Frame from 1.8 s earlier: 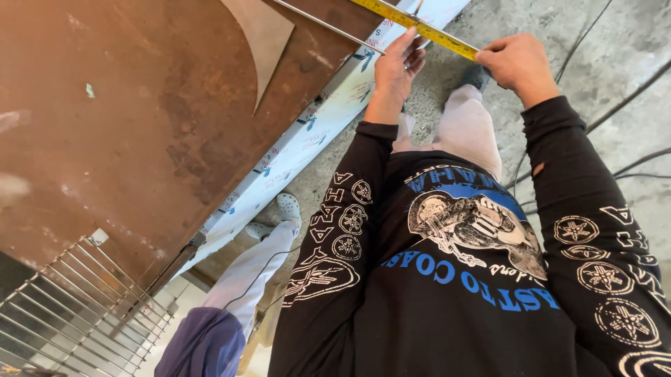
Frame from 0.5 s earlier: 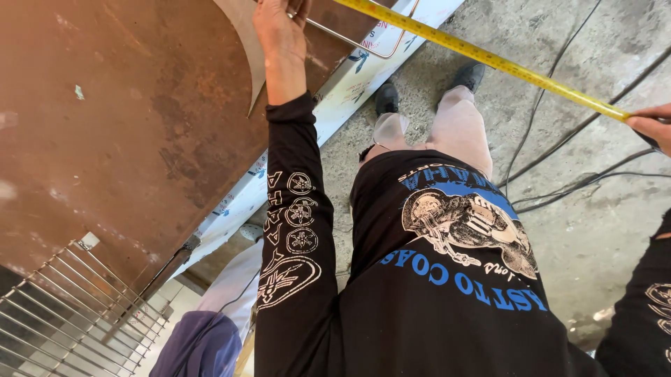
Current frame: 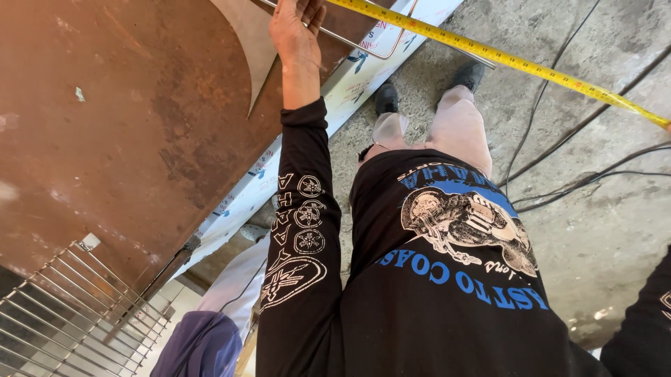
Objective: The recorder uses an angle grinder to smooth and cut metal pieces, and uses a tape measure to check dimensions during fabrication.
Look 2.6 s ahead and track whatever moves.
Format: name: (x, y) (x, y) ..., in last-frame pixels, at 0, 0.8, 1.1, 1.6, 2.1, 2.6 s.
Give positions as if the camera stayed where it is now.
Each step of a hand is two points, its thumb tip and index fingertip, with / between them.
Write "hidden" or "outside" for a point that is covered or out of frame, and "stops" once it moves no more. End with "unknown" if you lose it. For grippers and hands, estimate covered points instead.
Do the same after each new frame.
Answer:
yellow tape measure with black case: (471, 66) (420, 56) (404, 50) (398, 48) (406, 49) (422, 65)
three-pronged steel rod fork: (372, 26) (369, 21) (369, 21) (369, 21) (368, 24) (341, 63)
left hand: outside (334, 23)/(342, 22) (304, 13)/(312, 19) (292, 2)/(305, 14) (297, 3)/(308, 13) (304, 16)/(305, 18)

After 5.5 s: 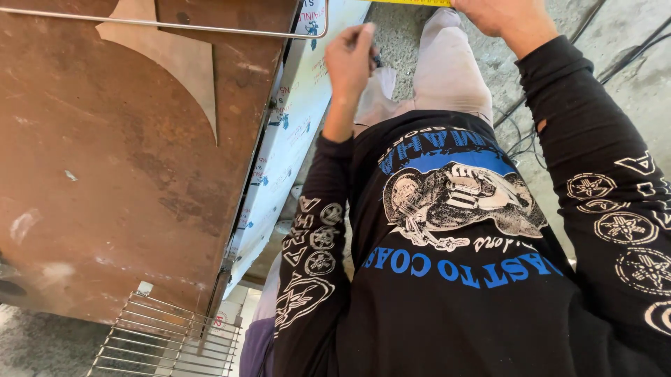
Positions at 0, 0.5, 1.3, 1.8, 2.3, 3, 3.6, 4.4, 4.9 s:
yellow tape measure with black case: hidden hidden (405, 1) outside outside outside outside outside outside
left hand: (364, 23)/(368, 27) (384, 13)/(389, 2) (388, 13)/(391, 2) (391, 12)/(394, 1) (391, 9)/outside (396, 4)/outside (397, 2)/outside (385, 5)/outside outside

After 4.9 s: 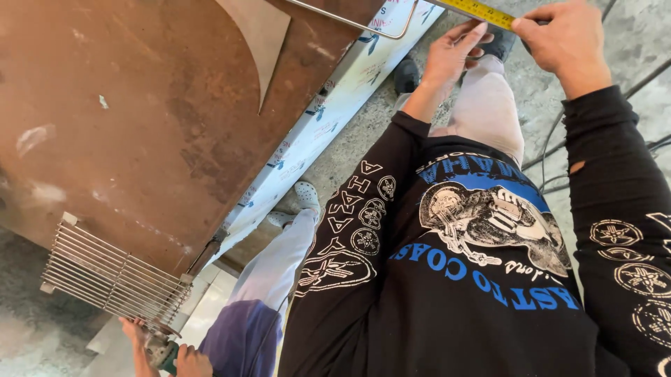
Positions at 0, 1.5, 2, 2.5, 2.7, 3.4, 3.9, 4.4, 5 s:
yellow tape measure with black case: (482, 12) hidden hidden (509, 23) (482, 13) (501, 32) (494, 35) (387, 14) (575, 119)
left hand: (480, 28)/(484, 22) (469, 32)/(471, 28) (468, 34)/(470, 29) (465, 26)/(469, 20) (464, 22)/(468, 16) (459, 32)/(463, 27) (461, 40)/(466, 36) (468, 45)/(474, 27) (509, 106)/(506, 86)

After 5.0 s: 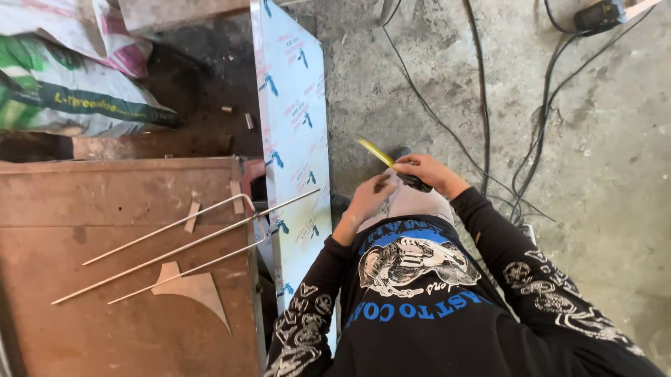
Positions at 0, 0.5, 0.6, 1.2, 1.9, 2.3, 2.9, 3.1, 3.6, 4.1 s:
yellow tape measure with black case: (404, 175) (379, 157) (363, 136) (297, 127) (245, 78) stops
three-pronged steel rod fork: (189, 246) (189, 246) (189, 246) (189, 246) (189, 246) (189, 246) (216, 323) (219, 333) (251, 324) (251, 324)
small flat metal strip: (237, 198) (237, 198) (237, 198) (237, 198) (237, 198) (237, 198) (237, 198) (237, 198) (164, 322) (111, 308)
left hand: (395, 183)/(388, 173) (390, 161)/(382, 145) (372, 144)/(363, 132) (305, 122)/(298, 130) (331, 146)/(321, 148) (257, 260)/(255, 266) (267, 310)/(259, 319) (246, 309)/(233, 318) (229, 284)/(218, 289) (211, 292)/(201, 284)
right hand: (396, 169)/(394, 168) (396, 182)/(393, 162) (416, 245)/(393, 225) (546, 320)/(445, 296) (521, 205)/(429, 243) (401, 207)/(380, 243) (329, 241)/(332, 271) (294, 265)/(310, 281) (299, 248)/(307, 249) (268, 266)/(286, 262)

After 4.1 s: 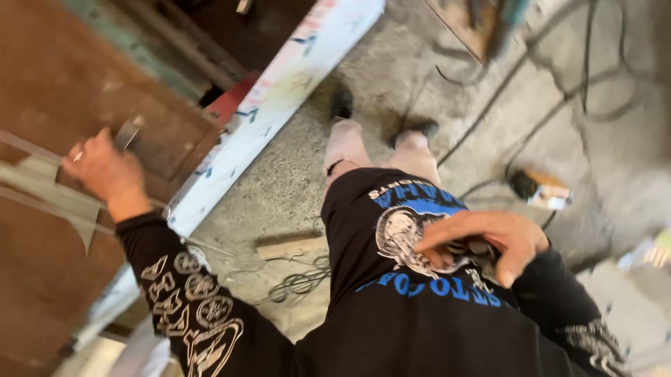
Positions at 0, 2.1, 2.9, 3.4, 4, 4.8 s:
small flat metal strip: (128, 133) hidden hidden hidden (545, 179) (323, 193)
small flat metal strip: hidden hidden hidden hidden (537, 174) (325, 191)
left hand: (113, 157)/(107, 137) outside outside unknown
right hand: (517, 284)/(419, 252) (509, 280)/(500, 268) (530, 267)/(519, 258) (552, 264)/(540, 258) (574, 199)/(568, 202) (459, 90)/(465, 86)

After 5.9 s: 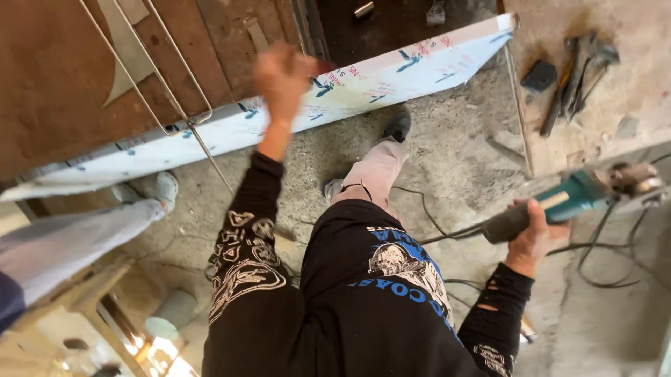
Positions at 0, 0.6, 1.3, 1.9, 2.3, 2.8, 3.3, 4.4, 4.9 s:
teal angle grinder: (566, 199) outside outside (628, 338) (593, 310) (551, 238) (520, 195) (512, 188) (486, 197)
small flat metal strip: (256, 36) (256, 36) (256, 36) (338, 74) (332, 79) (422, 120) (425, 125) (410, 133) (405, 128)
small flat metal strip: (257, 38) (257, 38) (257, 38) (339, 82) (368, 91) stops
left hand: (312, 69)/(295, 57) (462, 258)/(464, 245) (391, 118)/(379, 117) (330, 83)/(325, 81) (329, 81)/(324, 80) (405, 115)/(409, 109) (408, 120)/(413, 114) (398, 128)/(395, 126) (393, 127)/(392, 125)
right hand: (536, 201)/(554, 194) (550, 225)/(511, 186) (528, 202)/(486, 184) (510, 234)/(505, 210) (483, 207)/(481, 195) (444, 174)/(474, 170) (424, 159)/(466, 154) (421, 162)/(458, 152) (411, 191)/(449, 179)

